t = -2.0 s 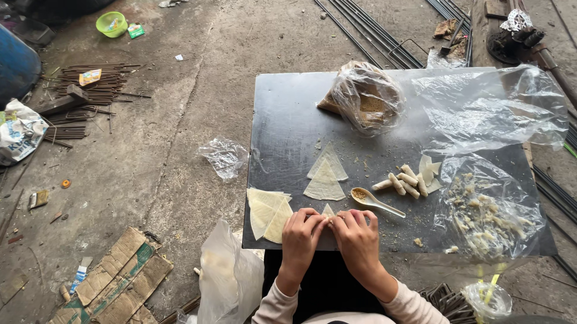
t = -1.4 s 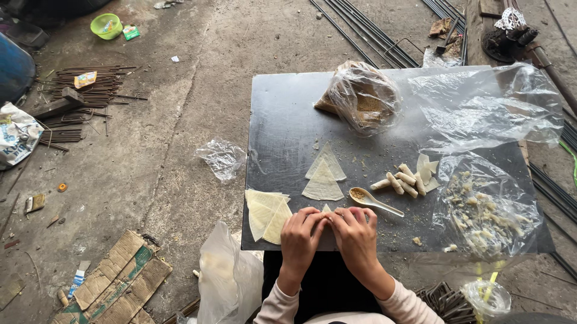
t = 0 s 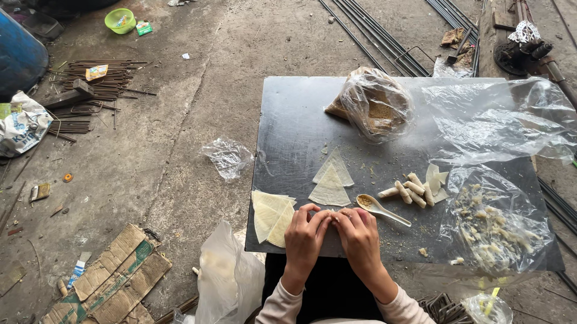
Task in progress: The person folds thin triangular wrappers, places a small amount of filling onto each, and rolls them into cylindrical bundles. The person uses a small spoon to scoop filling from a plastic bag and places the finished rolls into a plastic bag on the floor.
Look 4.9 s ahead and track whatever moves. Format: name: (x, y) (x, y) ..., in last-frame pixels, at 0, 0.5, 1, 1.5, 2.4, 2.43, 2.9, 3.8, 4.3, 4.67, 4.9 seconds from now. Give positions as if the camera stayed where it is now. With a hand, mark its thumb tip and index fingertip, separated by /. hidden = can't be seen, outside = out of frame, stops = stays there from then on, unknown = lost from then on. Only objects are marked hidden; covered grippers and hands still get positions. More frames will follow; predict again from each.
small white soup spoon: (380, 209) (380, 209) (380, 209) (379, 210) (384, 148) (385, 146) (387, 114) (338, 228) (384, 146) (378, 122) (375, 109)
thin triangular wrapper: (331, 213) (330, 208) (403, 190) (402, 192) (402, 192) (402, 192) (402, 192) (402, 192) hidden hidden hidden
thin triangular wrapper: (330, 190) (330, 190) (331, 189) (333, 201) (333, 223) stops
left hand: (328, 219)/(327, 212) (325, 217)/(325, 207) (321, 205)/(322, 197) (323, 204)/(321, 203) (325, 238)/(327, 230) (325, 238)/(327, 230) (318, 241)/(322, 232) stops
right hand: (336, 222)/(334, 213) (336, 215)/(335, 205) (408, 200)/(419, 190) (398, 221)/(399, 210) (387, 101)/(392, 104) (387, 100)/(392, 102) (398, 121)/(406, 123) (362, 237)/(349, 223) (400, 154)/(405, 156) (370, 105)/(370, 105) (380, 105)/(382, 105)

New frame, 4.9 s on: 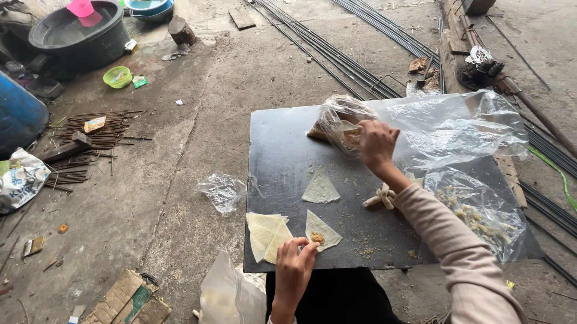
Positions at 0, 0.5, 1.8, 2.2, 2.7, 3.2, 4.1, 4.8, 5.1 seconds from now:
small white soup spoon: (353, 130) (342, 206) (356, 214) stops
thin triangular wrapper: (321, 232) (321, 232) (315, 237) (313, 236) (309, 231) stops
left hand: (315, 252)/(315, 244) (311, 253)/(310, 246) (313, 259)/(314, 249) (312, 258)/(312, 249) (310, 246)/(307, 241) (310, 235)/(308, 230) (311, 240)/(309, 235) stops
right hand: (357, 125)/(359, 125) (359, 205)/(357, 203) (333, 252)/(333, 239) (333, 247)/(333, 241) (319, 248)/(317, 240) (315, 235)/(314, 228) (318, 237)/(315, 231) (321, 243)/(314, 233) (316, 243)/(315, 234)

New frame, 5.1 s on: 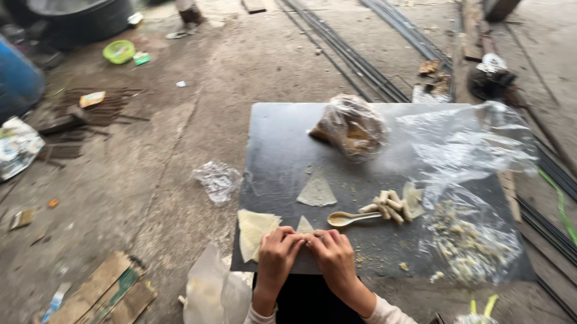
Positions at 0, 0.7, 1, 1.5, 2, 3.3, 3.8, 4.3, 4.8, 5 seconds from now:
small white soup spoon: (352, 218) (352, 218) (352, 218) (352, 218) (352, 218) (352, 218) (351, 218) (369, 224) (360, 140) (361, 138)
thin triangular wrapper: (305, 229) (305, 233) (306, 231) (309, 233) (304, 230) (389, 193) (398, 184) stops
thin triangular wrapper: (316, 190) (316, 190) (316, 190) (316, 190) (316, 190) (316, 190) (322, 187) (324, 192) (321, 236) (321, 235)
left hand: (301, 242)/(299, 236) (303, 244)/(300, 236) (302, 242)/(300, 234) (306, 243)/(304, 236) (300, 241)/(297, 230) (302, 226)/(305, 215) (312, 191)/(310, 189) (318, 184)/(315, 184) (311, 252)/(315, 244) (311, 257)/(313, 250)
right hand: (309, 245)/(309, 236) (314, 246)/(311, 235) (314, 243)/(311, 234) (315, 246)/(314, 236) (309, 241)/(306, 229) (384, 202)/(393, 189) (362, 223)/(364, 213) (385, 229)/(381, 222) (371, 139)/(378, 143) (365, 129)/(370, 131)

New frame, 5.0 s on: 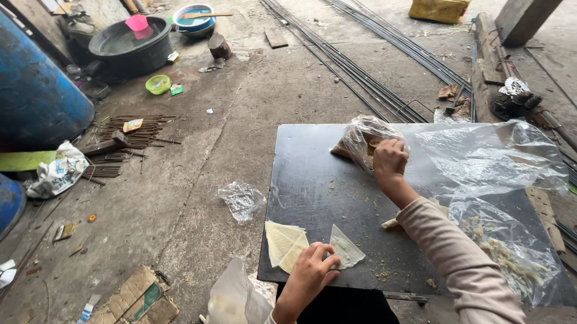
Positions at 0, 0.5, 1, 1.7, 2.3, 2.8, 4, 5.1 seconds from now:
small white soup spoon: (382, 156) (383, 152) (370, 231) (346, 255) (364, 234) (367, 240) stops
thin triangular wrapper: (344, 248) (341, 250) (336, 253) (336, 248) (335, 248) (333, 247) (329, 243) (327, 239)
left hand: (335, 271)/(337, 263) (330, 265)/(330, 262) (326, 266)/(325, 263) (329, 267)/(327, 263) (329, 267)/(330, 258) (329, 270)/(332, 261) (329, 257)/(329, 254) (330, 250)/(327, 244)
right hand: (386, 147)/(391, 149) (391, 157)/(400, 161) (389, 238)/(397, 234) (363, 264)/(362, 255) (380, 245)/(382, 236) (347, 275)/(345, 257) (341, 258)/(336, 250) (338, 253)/(337, 241)

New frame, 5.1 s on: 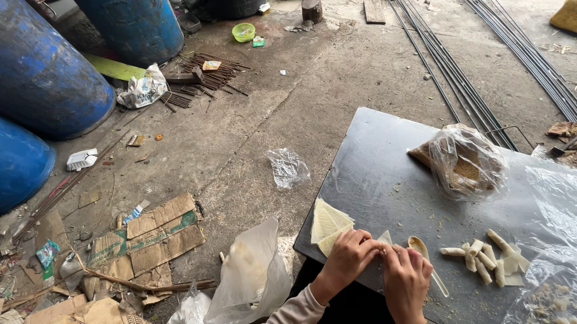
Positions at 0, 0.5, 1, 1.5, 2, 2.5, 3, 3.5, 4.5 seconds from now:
thin triangular wrapper: (384, 240) (386, 240) (391, 237) (391, 227) (527, 252) (533, 258) stops
thin triangular wrapper: hidden hidden hidden hidden hidden hidden hidden (351, 255) (442, 196)
stack of triangular wrappers: (329, 225) (329, 225) (329, 225) (329, 225) (329, 225) (335, 232) (334, 230) (337, 233) (343, 235)
left hand: (378, 251)/(377, 244) (376, 252)/(380, 240) (376, 253)/(380, 238) (371, 248)/(376, 241) (333, 264)/(335, 252) (337, 263)/(336, 253) (338, 257)/(336, 249) (333, 250)/(335, 243) (346, 257)/(348, 250)
right hand: (384, 257)/(388, 245) (383, 252)/(386, 243) (390, 251)/(389, 235) (393, 239)/(397, 215) (478, 262)/(503, 243) (351, 264)/(350, 258) (352, 256)/(352, 253) (360, 250)/(361, 249) (438, 202)/(438, 201)

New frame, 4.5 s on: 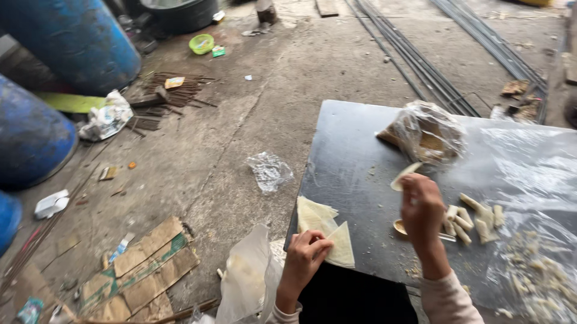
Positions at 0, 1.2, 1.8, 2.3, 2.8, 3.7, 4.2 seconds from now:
thin triangular wrapper: (406, 176) (368, 195) stops
thin triangular wrapper: hidden (335, 242) (333, 243) (330, 243) (329, 243) (362, 210) (362, 216)
stack of triangular wrappers: (323, 229) (314, 216) stops
left hand: (329, 249)/(330, 242) (326, 261)/(323, 254) (328, 253)/(322, 235) (329, 256)/(327, 246) stops
right hand: (405, 182)/(405, 181) (334, 268)/(333, 258) (340, 246)/(339, 242) (337, 250)/(335, 245) (336, 249)/(335, 246) (367, 223)/(370, 219) (370, 233)/(372, 222)

